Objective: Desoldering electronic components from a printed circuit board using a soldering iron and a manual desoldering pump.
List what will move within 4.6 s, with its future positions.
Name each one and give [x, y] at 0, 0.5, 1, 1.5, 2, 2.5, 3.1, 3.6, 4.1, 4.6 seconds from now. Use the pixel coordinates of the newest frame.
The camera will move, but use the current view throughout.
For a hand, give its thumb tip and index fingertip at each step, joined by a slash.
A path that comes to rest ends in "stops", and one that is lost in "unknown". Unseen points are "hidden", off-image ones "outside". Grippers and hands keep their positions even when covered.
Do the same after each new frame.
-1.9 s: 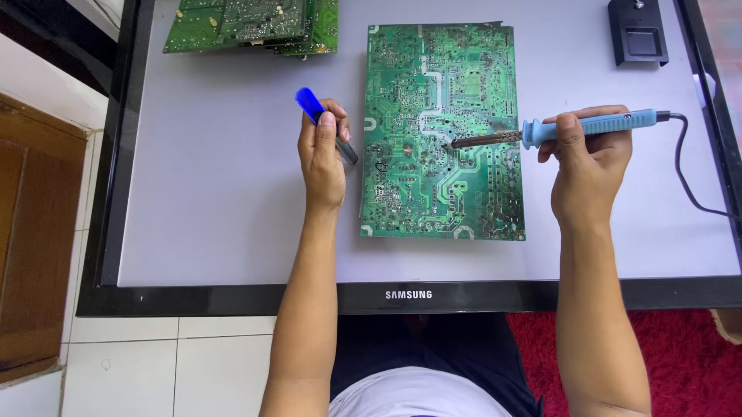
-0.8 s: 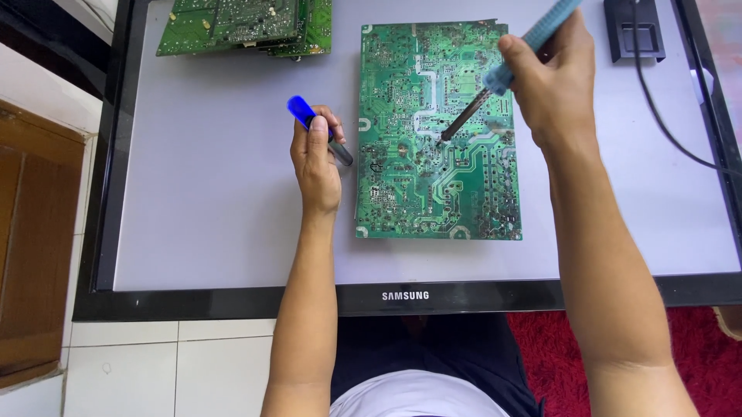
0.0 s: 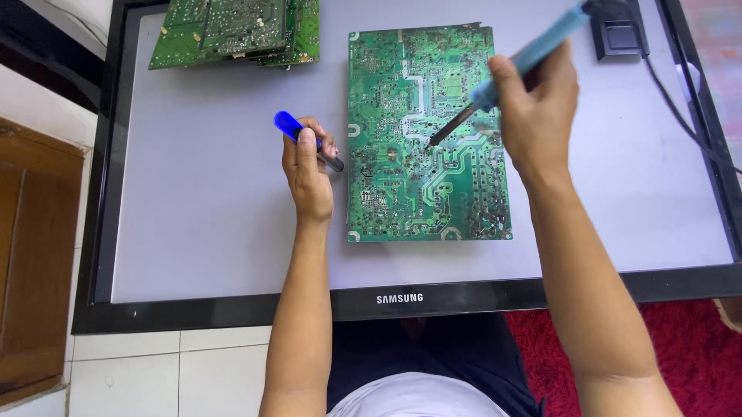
light blue soldering iron: [504, 76] [508, 70] [528, 118] [562, 150] [594, 142] [533, 118] [524, 118] [475, 125] [458, 101] [527, 121]
blue and grey desoldering pump: [308, 141] [302, 143] [285, 136] [398, 108] [418, 104] [292, 136] [306, 137] [310, 138] [304, 142] [307, 144]
left hand: [306, 133]/[321, 136] [296, 134]/[311, 138] [268, 124]/[289, 124] [398, 92]/[417, 98] [440, 106]/[445, 104] [250, 132]/[295, 134] [305, 129]/[320, 132] [306, 129]/[323, 133] [296, 133]/[313, 137] [300, 135]/[320, 140]
right hand: [495, 58]/[516, 61] [503, 44]/[523, 50] [525, 95]/[540, 105] [583, 132]/[587, 145] [617, 124]/[620, 138] [539, 98]/[561, 107] [535, 99]/[554, 101] [456, 128]/[470, 123] [443, 99]/[459, 95] [533, 103]/[541, 109]

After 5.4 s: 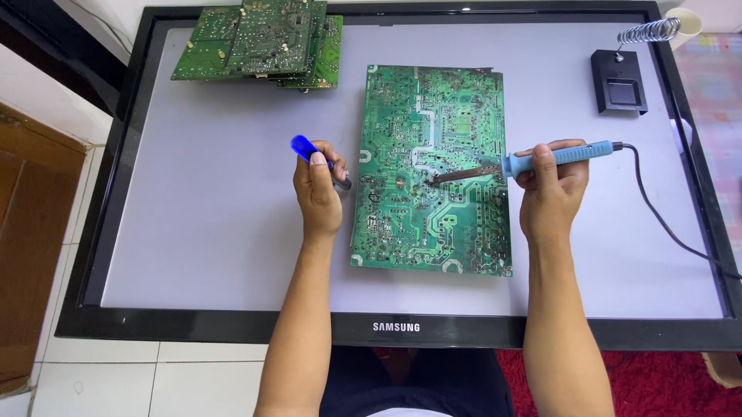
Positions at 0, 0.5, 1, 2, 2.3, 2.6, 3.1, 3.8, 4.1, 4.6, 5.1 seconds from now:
light blue soldering iron: [525, 163] [531, 162] [527, 152] [529, 153] [530, 154] [529, 155] [530, 154] [576, 150] [549, 149] [517, 152] [517, 153]
blue and grey desoldering pump: [321, 163] [319, 162] [305, 157] [382, 139] [389, 138] [394, 139] [398, 139] [426, 132] [330, 136] [329, 158] [331, 155]
left hand: [316, 154]/[335, 160] [314, 152]/[333, 158] [294, 146]/[316, 151] [371, 125]/[391, 133] [380, 125]/[399, 134] [386, 124]/[405, 134] [390, 127]/[412, 136] [449, 137]/[448, 138] [326, 125]/[337, 119] [311, 138]/[343, 160] [333, 143]/[350, 145]
right hand: [541, 143]/[546, 150] [543, 143]/[553, 151] [538, 132]/[548, 143] [542, 133]/[549, 141] [542, 134]/[548, 143] [544, 135]/[549, 143] [546, 133]/[548, 142] [600, 128]/[603, 143] [567, 129]/[572, 140] [530, 133]/[536, 139] [530, 134]/[536, 139]

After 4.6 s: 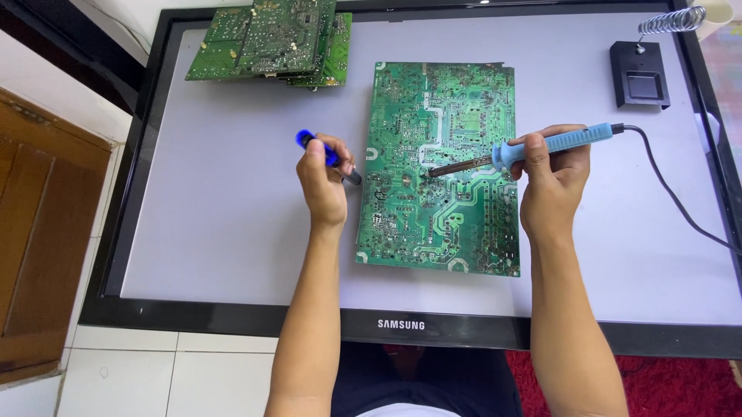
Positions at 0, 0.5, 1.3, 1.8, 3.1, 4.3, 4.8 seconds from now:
light blue soldering iron: [522, 151] [521, 152] [521, 151] [468, 120] [521, 159] [544, 159] [528, 156]
blue and grey desoldering pump: [330, 158] [333, 155] [332, 153] [328, 154] [381, 135] [309, 141] [325, 170]
left hand: [313, 138]/[345, 159] [335, 142]/[352, 144] [333, 144]/[348, 142] [329, 146]/[343, 148] [378, 121]/[399, 127] [324, 128]/[319, 123] [298, 151]/[338, 176]
right hand: [535, 131]/[541, 137] [535, 132]/[542, 137] [529, 133]/[541, 140] [444, 120]/[464, 116] [521, 142]/[535, 150] [557, 141]/[566, 149] [535, 138]/[545, 146]

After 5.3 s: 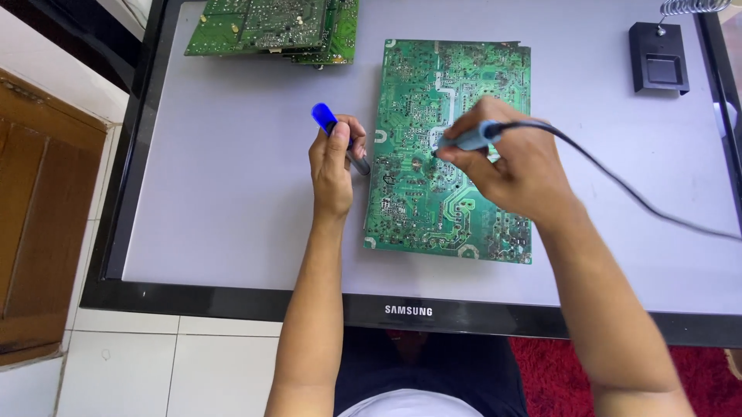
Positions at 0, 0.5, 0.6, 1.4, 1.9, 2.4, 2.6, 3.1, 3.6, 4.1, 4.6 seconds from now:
light blue soldering iron: [470, 140] [539, 98] [542, 99] [524, 83] [530, 85] [532, 87] [527, 87] [479, 84] [528, 112] [539, 135] [543, 141]
right hand: [440, 154]/[458, 149] [549, 71]/[557, 83] [554, 72]/[561, 84] [518, 66]/[534, 65] [530, 63]/[543, 69] [533, 64]/[547, 69] [525, 70]/[542, 72] [457, 97]/[468, 90] [515, 101]/[531, 101] [540, 117]/[550, 128] [541, 124]/[554, 134]

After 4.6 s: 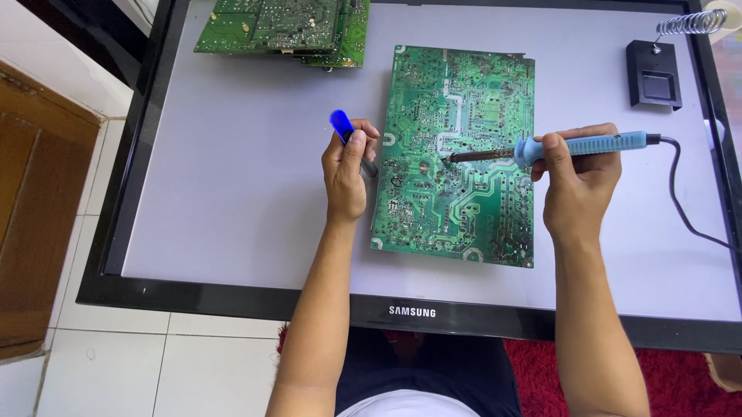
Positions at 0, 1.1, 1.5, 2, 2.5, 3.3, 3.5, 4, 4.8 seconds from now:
light blue soldering iron: [551, 148] [549, 149] [517, 143] [523, 95] [548, 156] [617, 169] [575, 166] [555, 163] [533, 117]
blue and grey desoldering pump: [354, 144] [356, 143] [335, 136] [370, 112] [422, 111] [445, 110] [366, 112] [336, 157] [349, 141]
left hand: [357, 134]/[376, 137] [362, 135]/[377, 137] [335, 121]/[352, 119] [371, 97]/[388, 96] [428, 94]/[444, 97] [469, 115]/[470, 105] [390, 103]/[381, 87] [306, 134]/[348, 162] [355, 130]/[373, 132]
right hand: [550, 132]/[562, 142] [556, 128]/[571, 141] [502, 126]/[520, 134] [517, 71]/[539, 86] [557, 138]/[564, 153] [640, 154]/[638, 168] [591, 150]/[596, 157] [571, 146]/[572, 153] [513, 110]/[532, 108]

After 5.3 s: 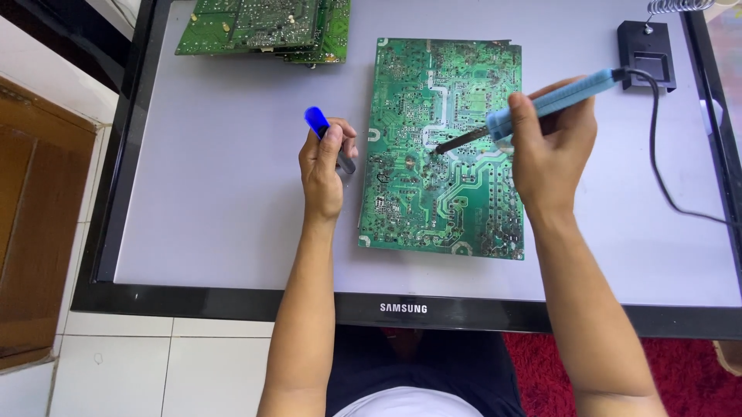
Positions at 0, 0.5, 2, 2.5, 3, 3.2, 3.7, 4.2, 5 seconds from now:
light blue soldering iron: [524, 114] [539, 131] [558, 150] [549, 150] [528, 147] [518, 127] [513, 102] [514, 100] [537, 153]
blue and grey desoldering pump: [330, 141] [324, 118] [372, 108] [327, 148] [336, 137] [337, 138] [337, 137] [337, 140] [400, 104]
left hand: [334, 130]/[353, 137] [322, 105]/[348, 107] [391, 99]/[394, 86] [300, 130]/[339, 156] [339, 125]/[358, 134] [343, 127]/[358, 133] [341, 126]/[357, 133] [340, 128]/[357, 131] [404, 86]/[423, 90]
right hand: [515, 93]/[534, 97] [545, 109]/[557, 125] [573, 132]/[579, 145] [560, 132]/[567, 144] [517, 139]/[536, 133] [499, 112]/[525, 113] [501, 84]/[525, 99] [504, 77]/[527, 88] [540, 135]/[549, 145]

